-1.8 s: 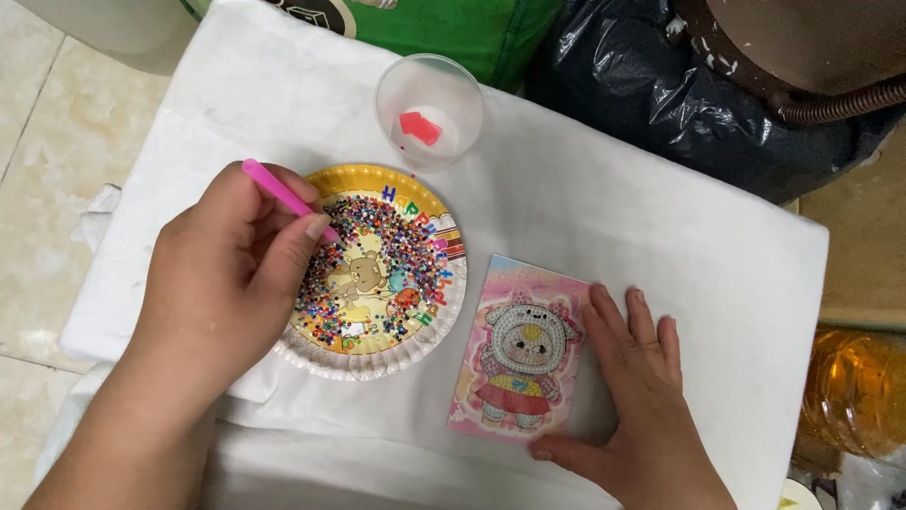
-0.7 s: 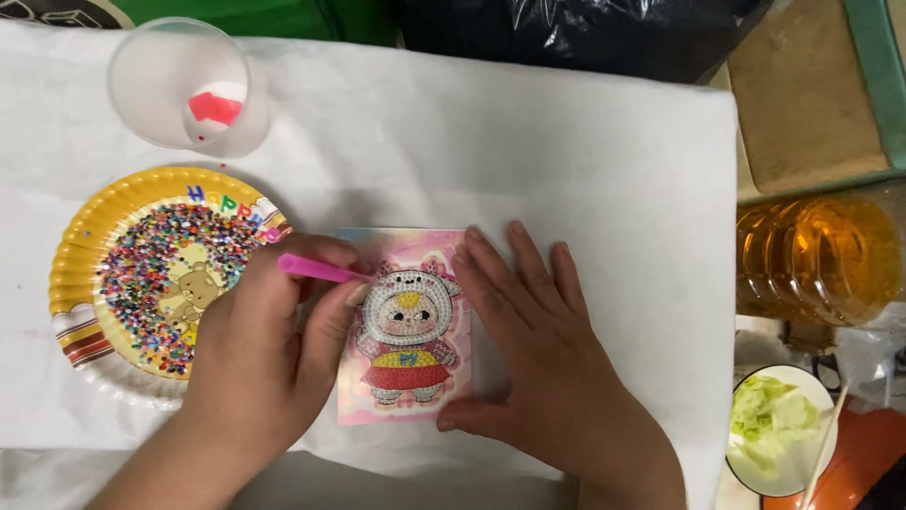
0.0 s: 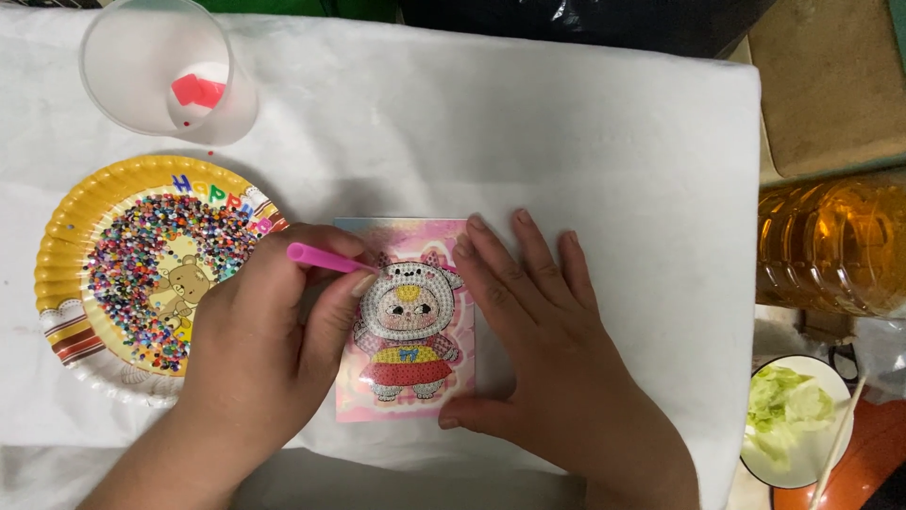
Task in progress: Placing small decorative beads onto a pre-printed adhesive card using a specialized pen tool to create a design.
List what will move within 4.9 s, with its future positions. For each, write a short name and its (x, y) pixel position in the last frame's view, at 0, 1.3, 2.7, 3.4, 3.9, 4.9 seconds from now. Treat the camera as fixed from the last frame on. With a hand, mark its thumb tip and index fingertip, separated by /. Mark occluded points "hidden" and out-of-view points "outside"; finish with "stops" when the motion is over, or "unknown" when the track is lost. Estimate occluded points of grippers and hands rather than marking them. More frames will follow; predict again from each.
pink applicator pen: (333, 261) (321, 257) outside (194, 298) outside (69, 259)
left hand: (357, 282)/(345, 255) (346, 274)/(331, 250) outside (185, 332)/(206, 299) (10, 281)/(57, 283) (88, 254)/(115, 265)

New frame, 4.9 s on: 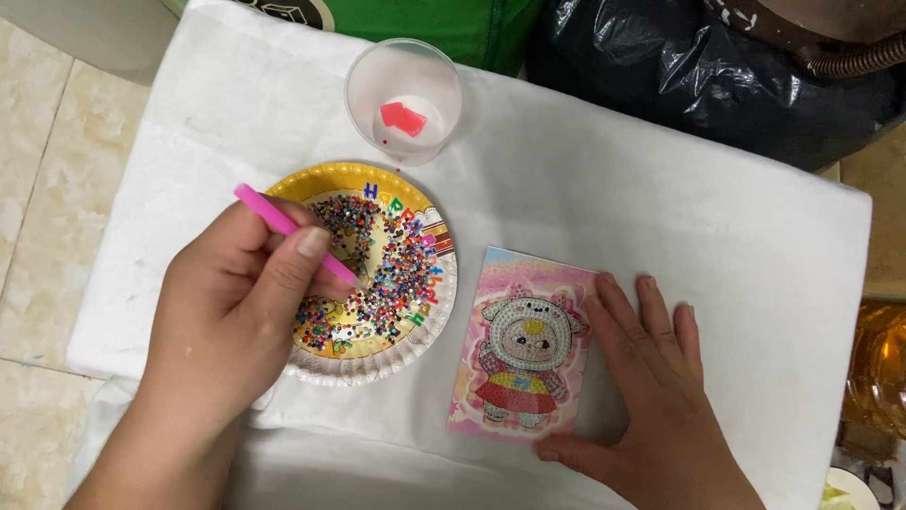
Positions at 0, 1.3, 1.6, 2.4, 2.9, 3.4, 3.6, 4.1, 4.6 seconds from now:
pink applicator pen: (296, 234) (278, 230) (304, 245) (281, 237) (286, 234) (282, 235) (285, 237) (287, 236) (301, 251)
left hand: (312, 233)/(324, 246) (304, 236)/(305, 244) (332, 254)/(333, 265) (309, 238)/(312, 251) (311, 239)/(312, 248) (309, 242)/(311, 250) (311, 245)/(314, 257) (310, 244)/(312, 256) (324, 260)/(322, 282)

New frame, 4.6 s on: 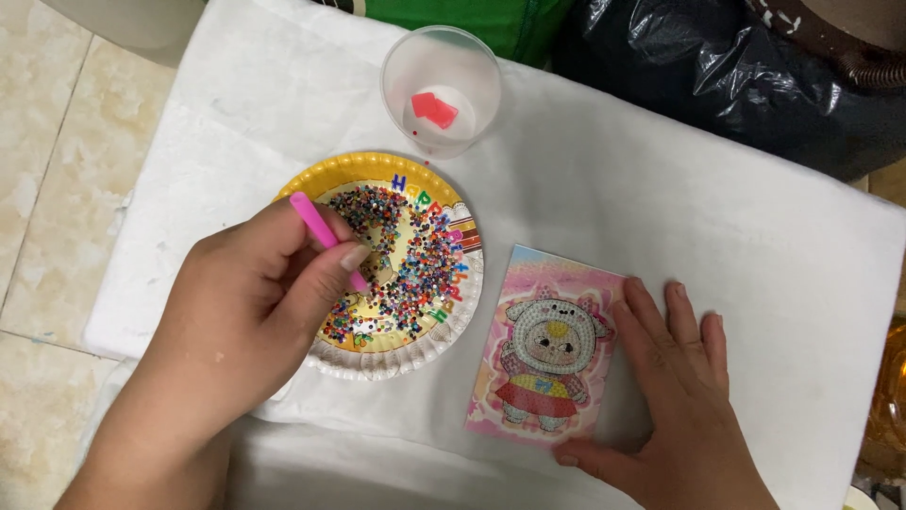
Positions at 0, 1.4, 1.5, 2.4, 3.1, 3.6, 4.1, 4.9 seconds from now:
pink applicator pen: (330, 242) (323, 233) (304, 225) (332, 241) (322, 232) (278, 208) (325, 235) (336, 242)
left hand: (353, 252)/(350, 275) (350, 245)/(350, 256) (332, 233)/(335, 237) (356, 249)/(351, 266) (349, 241)/(346, 250) (302, 208)/(315, 223) (352, 253)/(348, 264) (360, 256)/(358, 274)

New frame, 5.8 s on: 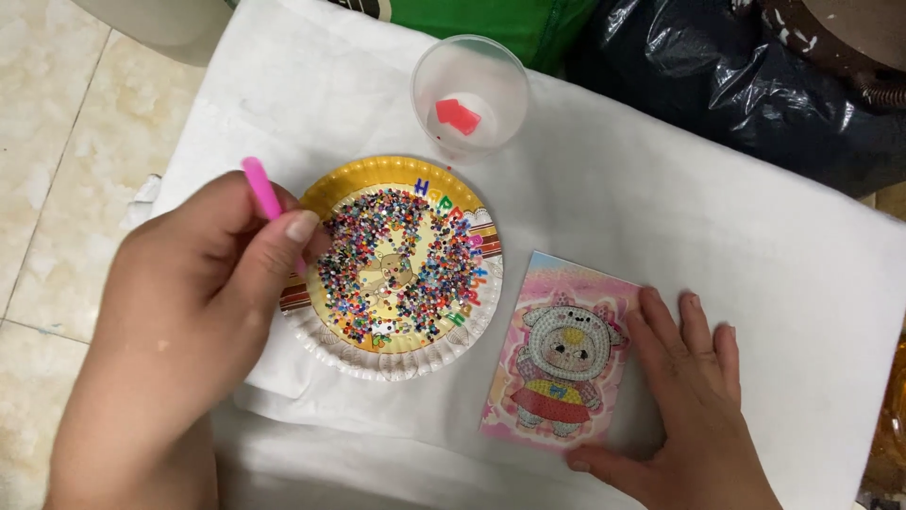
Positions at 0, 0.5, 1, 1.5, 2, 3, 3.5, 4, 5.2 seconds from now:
pink applicator pen: (275, 213) (310, 224) (338, 221) (293, 212) (326, 207) (319, 213) (321, 221) (311, 201) (340, 208)
left hand: (300, 220)/(315, 245) (335, 225)/(367, 194) (360, 240)/(394, 215) (306, 200)/(332, 228) (344, 207)/(350, 232) (323, 202)/(355, 220) (328, 215)/(357, 233) (337, 208)/(346, 217) (369, 229)/(354, 236)

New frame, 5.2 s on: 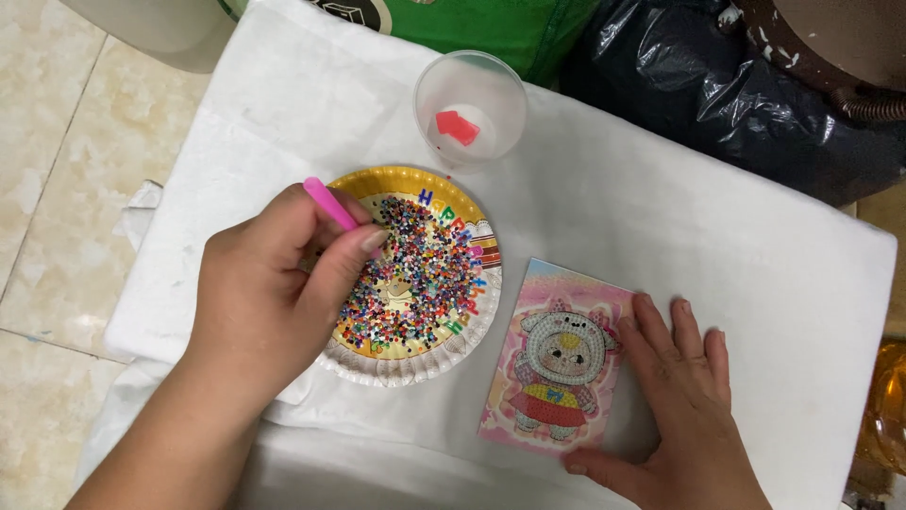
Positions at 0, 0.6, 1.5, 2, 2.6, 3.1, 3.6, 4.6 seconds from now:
pink applicator pen: (341, 215) (328, 209) (332, 224) (393, 233) (384, 233) (537, 324) (551, 321) (445, 283)
left hand: (370, 235)/(355, 243) (360, 219)/(364, 231) (364, 224)/(374, 232) (416, 239)/(423, 236) (408, 237)/(418, 233) (555, 344)/(563, 323) (569, 338)/(574, 321) (481, 293)/(483, 275)

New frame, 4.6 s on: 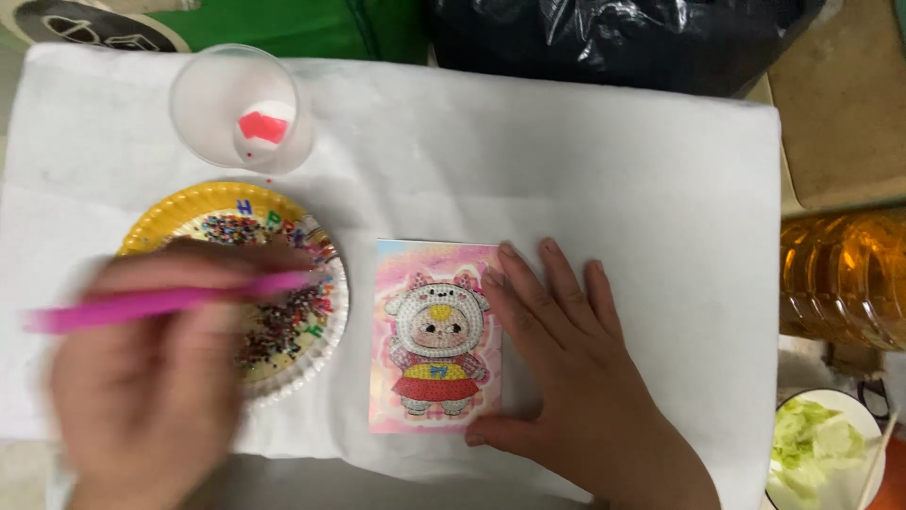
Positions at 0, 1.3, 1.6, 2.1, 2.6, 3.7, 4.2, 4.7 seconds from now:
pink applicator pen: (173, 300) (181, 296) (62, 270) (102, 259) (131, 256) (186, 288) (40, 255) (110, 251)
left hand: (232, 299)/(237, 279) (182, 270)/(235, 311) (49, 250)/(126, 270) (123, 249)/(145, 241) (149, 246)/(167, 236) (188, 281)/(235, 264) (74, 248)/(85, 245) (141, 247)/(143, 242)

